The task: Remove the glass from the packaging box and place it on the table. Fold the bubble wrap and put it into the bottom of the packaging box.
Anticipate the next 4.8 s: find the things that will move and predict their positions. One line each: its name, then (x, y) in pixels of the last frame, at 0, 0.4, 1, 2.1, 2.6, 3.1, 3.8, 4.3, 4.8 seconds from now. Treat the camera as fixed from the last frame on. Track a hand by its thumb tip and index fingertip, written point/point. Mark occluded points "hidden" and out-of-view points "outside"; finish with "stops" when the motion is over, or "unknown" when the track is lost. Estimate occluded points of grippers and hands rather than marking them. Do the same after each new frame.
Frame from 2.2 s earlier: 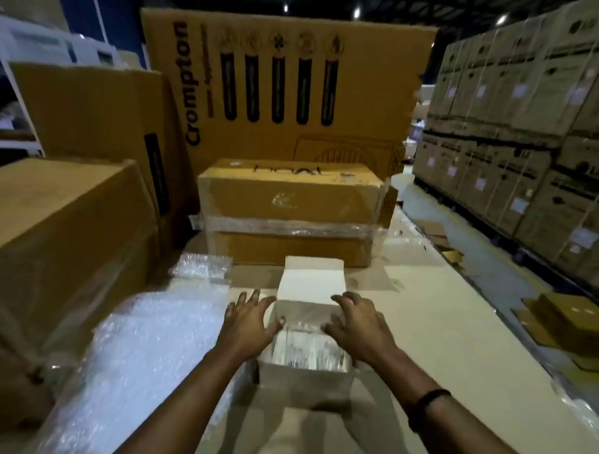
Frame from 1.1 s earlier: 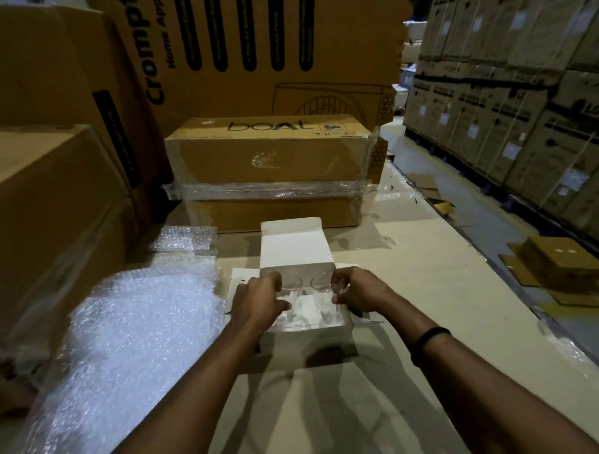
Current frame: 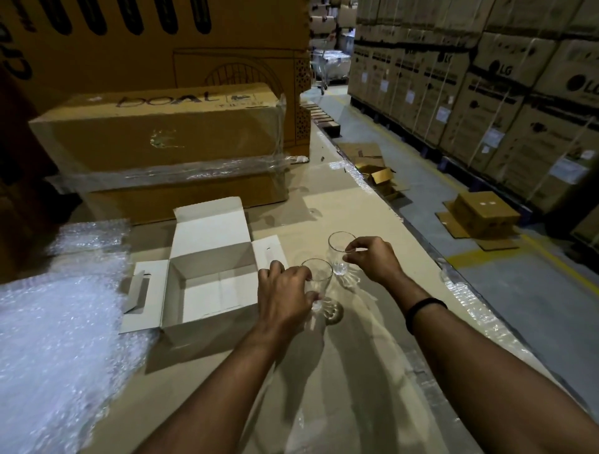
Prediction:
bubble wrap sheet: (51, 346) (51, 346) (51, 346) (51, 346) (60, 349) (59, 334) (212, 299) (249, 364) (245, 375)
left hand: (323, 286)/(310, 272) (318, 284)/(302, 273) (324, 287)/(309, 255) (91, 341)/(72, 330) (95, 361)/(84, 355) (19, 398)/(46, 372) (100, 439)/(112, 378) outside/(135, 413) outside
right hand: (345, 260)/(349, 256) (345, 261)/(347, 254) (346, 262)/(348, 252) (184, 309)/(192, 296) (165, 374)/(171, 357) (80, 327)/(103, 350) (240, 332)/(249, 332) (301, 416)/(343, 372) (259, 408)/(281, 356)

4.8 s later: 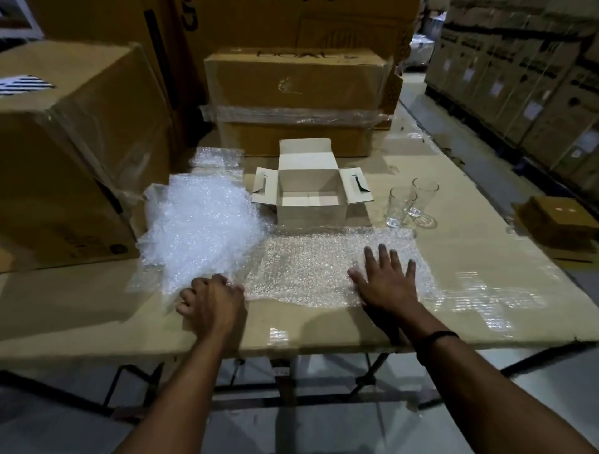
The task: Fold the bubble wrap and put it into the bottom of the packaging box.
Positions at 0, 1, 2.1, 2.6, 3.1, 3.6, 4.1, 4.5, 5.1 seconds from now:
bubble wrap sheet: (328, 269) (345, 265) (349, 270) (346, 274) (349, 276) (325, 273) (328, 271) (327, 248) (319, 204)
left hand: (236, 286)/(224, 285) (313, 270)/(315, 254) (361, 272)/(352, 246) (333, 269)/(325, 242) (313, 281)/(312, 254) (303, 275)/(302, 256) (292, 268)/(302, 265) (300, 238)/(288, 216) (283, 192)/(266, 179)
right hand: (352, 270)/(367, 248) (359, 243)/(365, 231) (379, 262)/(384, 246) (393, 252)/(403, 236) (404, 252)/(411, 254) (318, 250)/(323, 238) (323, 291)/(336, 258) (349, 256)/(340, 246) (349, 195)/(358, 182)

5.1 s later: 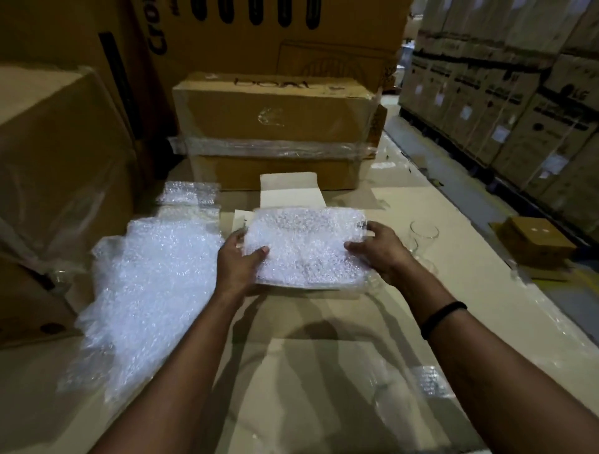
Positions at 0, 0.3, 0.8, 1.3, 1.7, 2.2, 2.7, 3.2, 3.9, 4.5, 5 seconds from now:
bubble wrap sheet: (306, 247) (300, 225) (298, 232) (293, 246) (293, 248) (298, 248) (296, 254) (299, 255) (287, 254) (297, 250) (297, 250)
bubble wrap sheet: hidden hidden hidden hidden hidden hidden hidden hidden (169, 275) (168, 277) (150, 292)
left hand: (267, 247)/(246, 229) (267, 230)/(264, 216) (276, 233)/(272, 214) (277, 261)/(276, 242) (287, 257)/(279, 241) (272, 260)/(267, 256) (292, 273)/(278, 257) (268, 257)/(268, 248) (275, 266)/(268, 272) (188, 288)/(190, 285) (188, 315)/(204, 304)
right hand: (345, 249)/(353, 232) (338, 220)/(337, 184) (327, 231)/(324, 201) (314, 265)/(307, 238) (299, 252)/(299, 233) (330, 252)/(329, 249) (299, 268)/(307, 247) (332, 258)/(331, 255) (299, 270)/(288, 258) (248, 323)/(248, 302) (243, 271)/(241, 290)

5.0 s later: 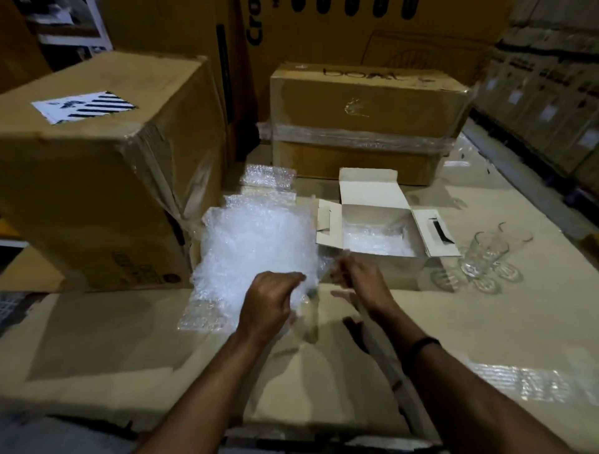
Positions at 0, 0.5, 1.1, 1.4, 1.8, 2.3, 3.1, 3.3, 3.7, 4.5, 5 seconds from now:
bubble wrap sheet: (267, 257) (370, 273) (425, 318) (433, 317) (454, 323) (470, 322) (471, 304) (442, 286) (399, 215) (386, 230) (376, 241)
left hand: (288, 284)/(302, 276) (334, 316)/(299, 262) (365, 285)/(351, 274) (354, 269)/(353, 252) (378, 275)/(381, 265) (445, 344)/(439, 317) (423, 292)/(433, 285) (397, 272)/(408, 267) (352, 214)/(354, 197) (372, 234)/(369, 218) (370, 240)/(364, 222)
right hand: (339, 251)/(331, 268) (425, 264)/(431, 257) (504, 328)/(547, 308) (415, 348)/(415, 318) (396, 329)/(401, 314) (514, 325)/(514, 339) (502, 327)/(492, 316) (483, 290)/(474, 286) (436, 242)/(432, 234) (405, 228)/(405, 219) (385, 246)/(387, 224)

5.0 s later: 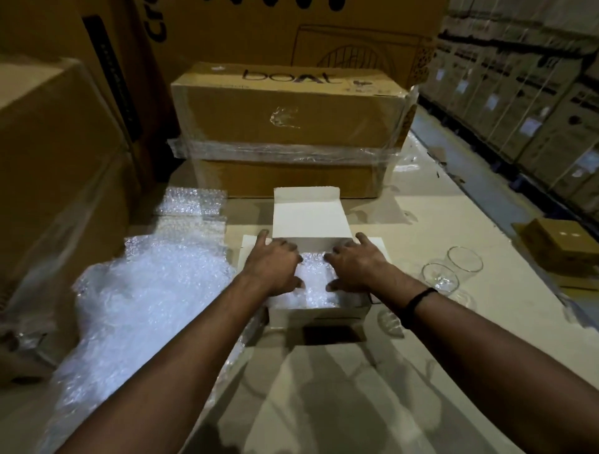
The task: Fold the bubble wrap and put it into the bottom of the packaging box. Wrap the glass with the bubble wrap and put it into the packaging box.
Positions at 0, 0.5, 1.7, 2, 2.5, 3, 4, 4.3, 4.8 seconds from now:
bubble wrap sheet: hidden hidden (159, 318) (159, 318) (159, 318) (158, 327) (153, 372) (208, 397) (206, 380)
left hand: (305, 282)/(299, 258) (287, 295)/(278, 282) (288, 282)/(286, 275) (216, 320)/(204, 305) (173, 335)/(172, 313) (153, 343)/(162, 328) (146, 338)/(140, 337) (188, 347)/(177, 333) (104, 358)/(98, 347)
right hand: (324, 286)/(327, 256) (351, 300)/(347, 275) (333, 295)/(330, 268) (292, 330)/(291, 316) (265, 377)/(266, 336) (265, 379)/(266, 338) (270, 355)/(282, 306) (243, 367)/(237, 303) (264, 350)/(277, 330)

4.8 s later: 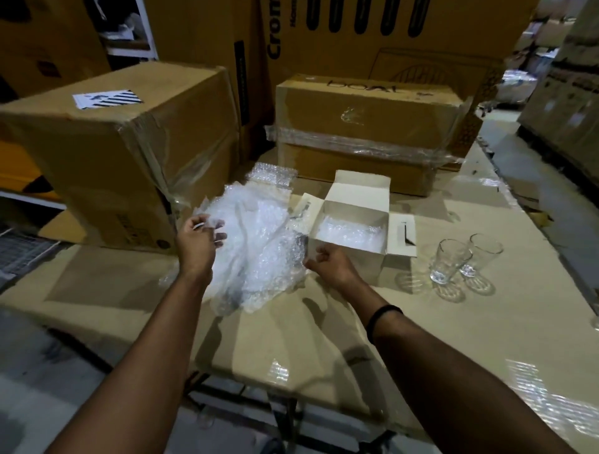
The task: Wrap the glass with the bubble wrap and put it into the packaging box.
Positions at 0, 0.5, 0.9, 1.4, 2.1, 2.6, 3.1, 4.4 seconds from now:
bubble wrap sheet: (262, 253) (252, 261) (322, 275) (384, 330) (410, 309) (419, 313) (424, 315) (509, 316)
left hand: (212, 224)/(210, 218) (230, 234)/(233, 227) (265, 254)/(270, 232) (355, 307)/(365, 289) (372, 289)/(370, 293) (374, 306)/(383, 287) (383, 322)/(389, 310) (441, 290)/(425, 262)
right hand: (300, 260)/(312, 254) (280, 249)/(279, 248) (365, 252)/(349, 250) (430, 321)/(432, 318) (367, 356)/(394, 319) (446, 325)/(458, 319) (420, 354)/(432, 340) (510, 328)/(503, 315)

